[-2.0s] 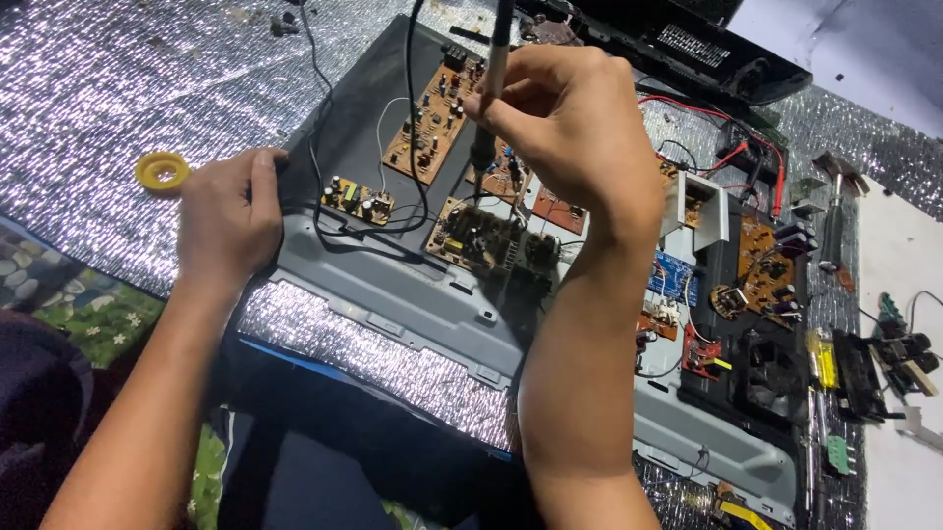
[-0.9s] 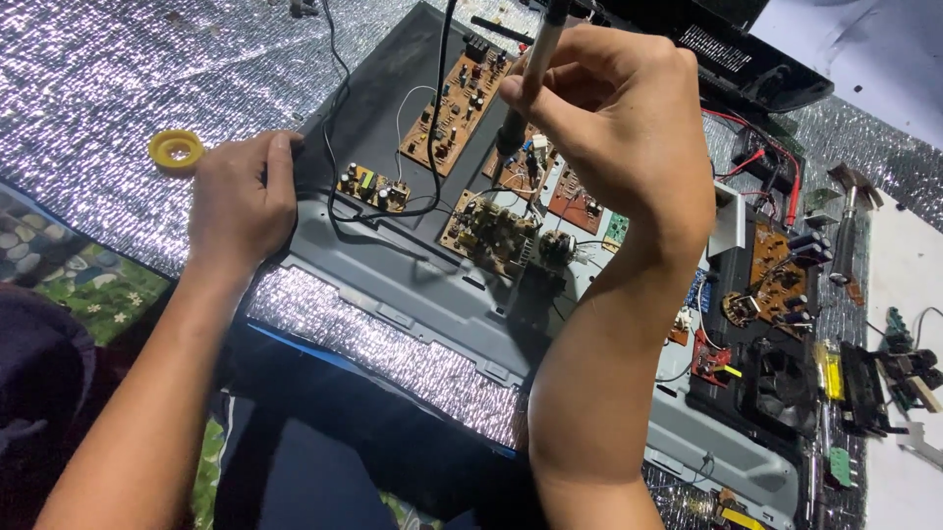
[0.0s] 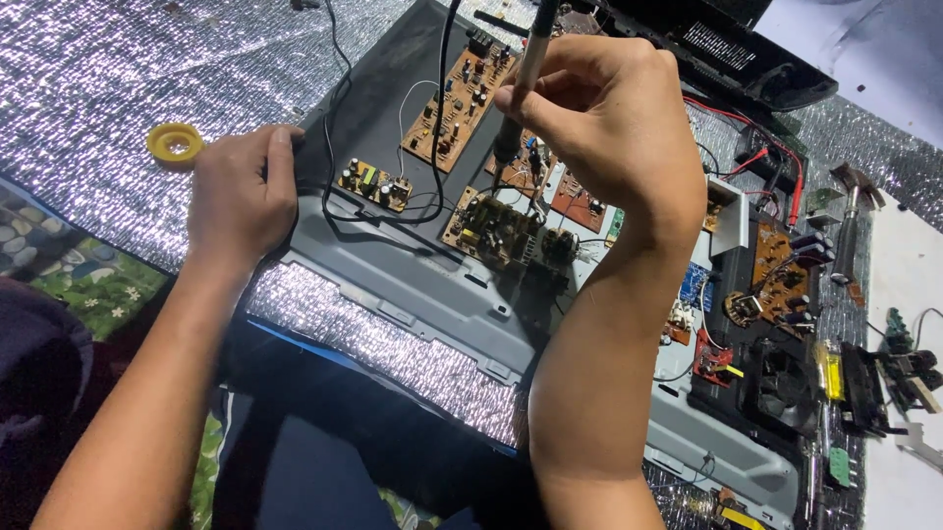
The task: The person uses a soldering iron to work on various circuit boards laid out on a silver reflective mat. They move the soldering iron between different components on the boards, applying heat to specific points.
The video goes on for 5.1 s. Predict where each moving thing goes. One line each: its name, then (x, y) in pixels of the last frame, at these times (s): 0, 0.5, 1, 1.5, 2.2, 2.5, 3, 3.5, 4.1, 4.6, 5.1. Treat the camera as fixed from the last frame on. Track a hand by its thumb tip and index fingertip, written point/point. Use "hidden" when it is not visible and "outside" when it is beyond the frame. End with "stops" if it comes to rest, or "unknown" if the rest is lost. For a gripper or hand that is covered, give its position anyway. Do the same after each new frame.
corded soldering iron: (523, 85) (522, 86) (523, 87) (532, 71) (529, 19) (522, 18) (516, 34) (517, 34) (521, 33) stops
right hand: (492, 92)/(499, 98) (492, 96)/(502, 105) (493, 98)/(500, 105) (492, 73)/(505, 78) outside outside/(533, 7) (539, 7)/(532, 31) (538, 7)/(531, 27) (544, 6)/(528, 27) (555, 8)/(552, 58) (550, 6)/(547, 61)

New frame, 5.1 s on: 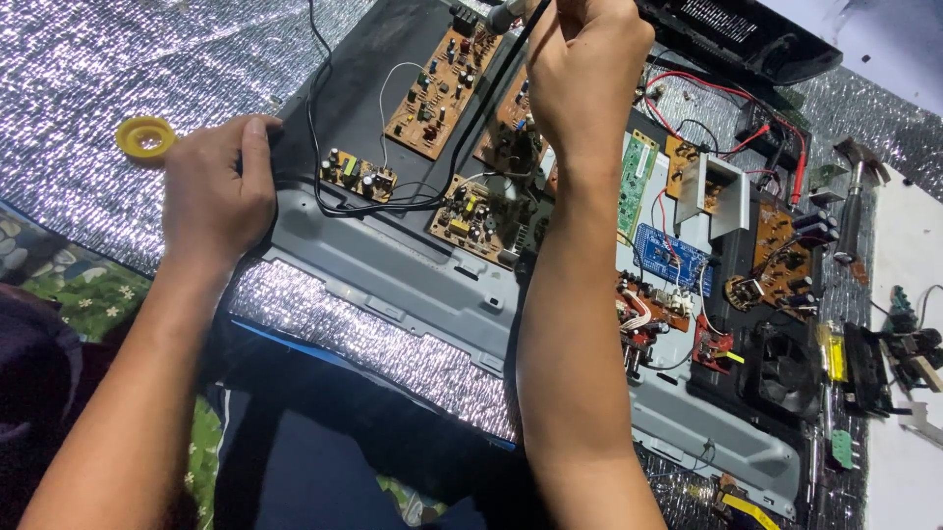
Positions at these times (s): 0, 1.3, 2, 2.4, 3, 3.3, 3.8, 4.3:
corded soldering iron: (513, 10) outside outside (611, 32) (603, 45) stops
right hand: outside/(535, 37) outside outside outside/(628, 7) outside/(630, 42) (631, 3)/(625, 42) outside/(624, 37) outside/(622, 35)

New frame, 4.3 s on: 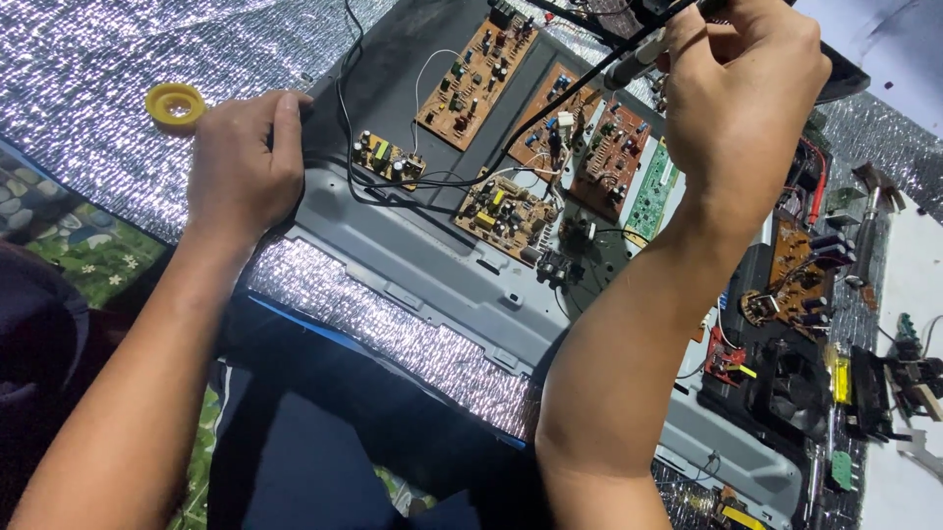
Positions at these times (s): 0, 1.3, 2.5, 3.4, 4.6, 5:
right hand: outside/(672, 39) (699, 38)/(696, 71) (684, 21)/(705, 61) (715, 30)/(731, 72) (707, 27)/(727, 74) (704, 42)/(727, 74)

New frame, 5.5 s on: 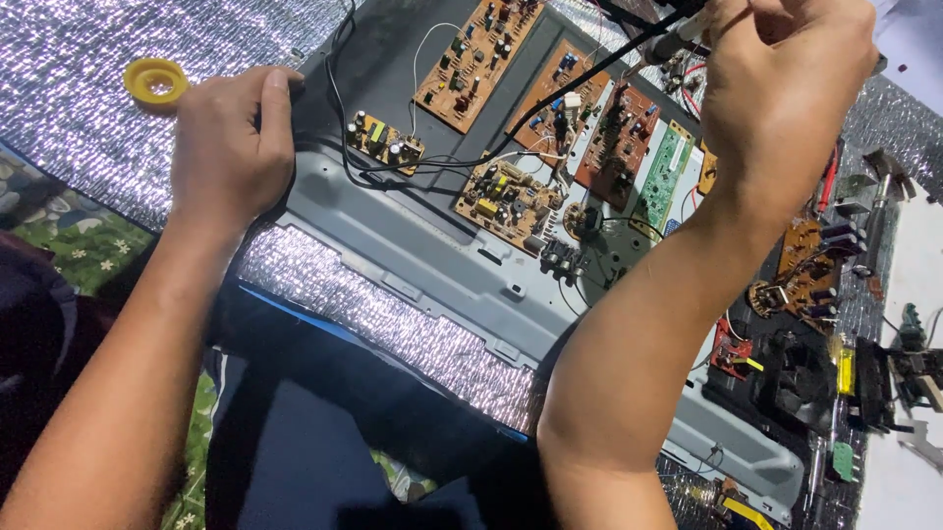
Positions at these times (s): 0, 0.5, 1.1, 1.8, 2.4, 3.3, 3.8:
corded soldering iron: (690, 28) (727, 53) (709, 92) (704, 91) (700, 91) (693, 122) (686, 123)
right hand: (741, 37)/(732, 53) (784, 3)/outside (749, 46)/(726, 47) (748, 46)/(726, 45) (744, 50)/(721, 50) (728, 59)/(713, 70) (711, 63)/(707, 67)

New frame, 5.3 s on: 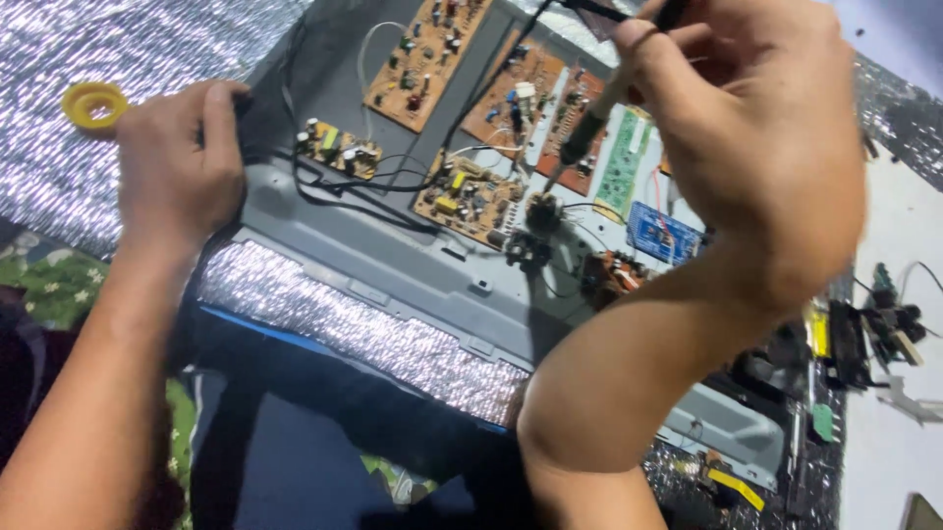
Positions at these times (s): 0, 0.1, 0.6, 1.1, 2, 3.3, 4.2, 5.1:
corded soldering iron: (611, 91) (617, 84) (618, 114) (614, 101) (556, 26) (530, 48) (533, 45) outside
left hand: (221, 89)/(252, 100) (212, 90)/(251, 109) (215, 93)/(240, 93) (213, 96)/(238, 101) (215, 92)/(236, 93) (214, 96)/(235, 95) (213, 99)/(232, 91) (205, 97)/(224, 90)
right hand: (632, 26)/(628, 40) (645, 26)/(619, 37) (630, 23)/(614, 31) (608, 42)/(592, 38) (565, 52)/(543, 49) (549, 76)/(516, 52) (553, 68)/(527, 42) (622, 22)/outside

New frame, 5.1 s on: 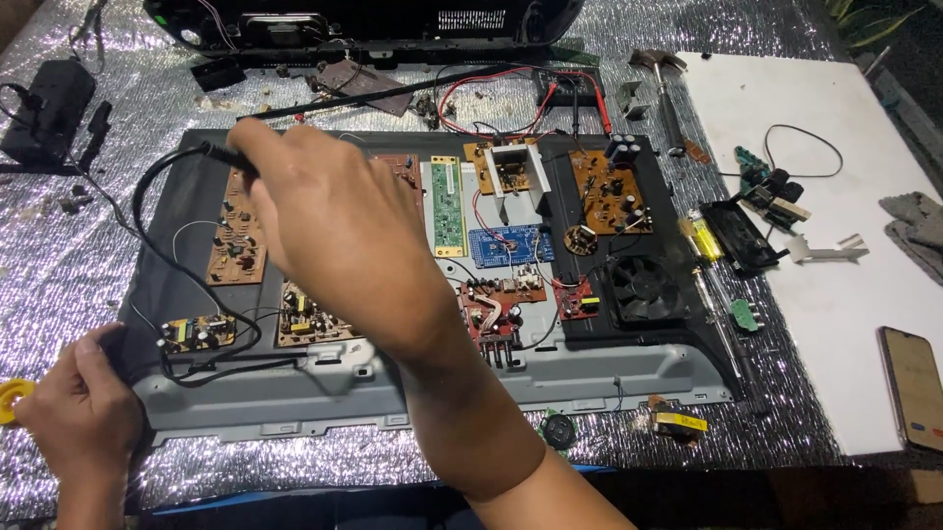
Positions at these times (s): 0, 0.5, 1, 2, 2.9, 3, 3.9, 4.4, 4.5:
corded soldering iron: (239, 160) (373, 113) (371, 117) stops
right hand: (262, 185)/(251, 153) (384, 130)/(369, 107) (383, 133)/(370, 110) (387, 138)/(370, 117) (387, 137)/(370, 120) (390, 135)/(372, 119) (384, 143)/(367, 121) (388, 144)/(372, 112) (387, 143)/(371, 113)

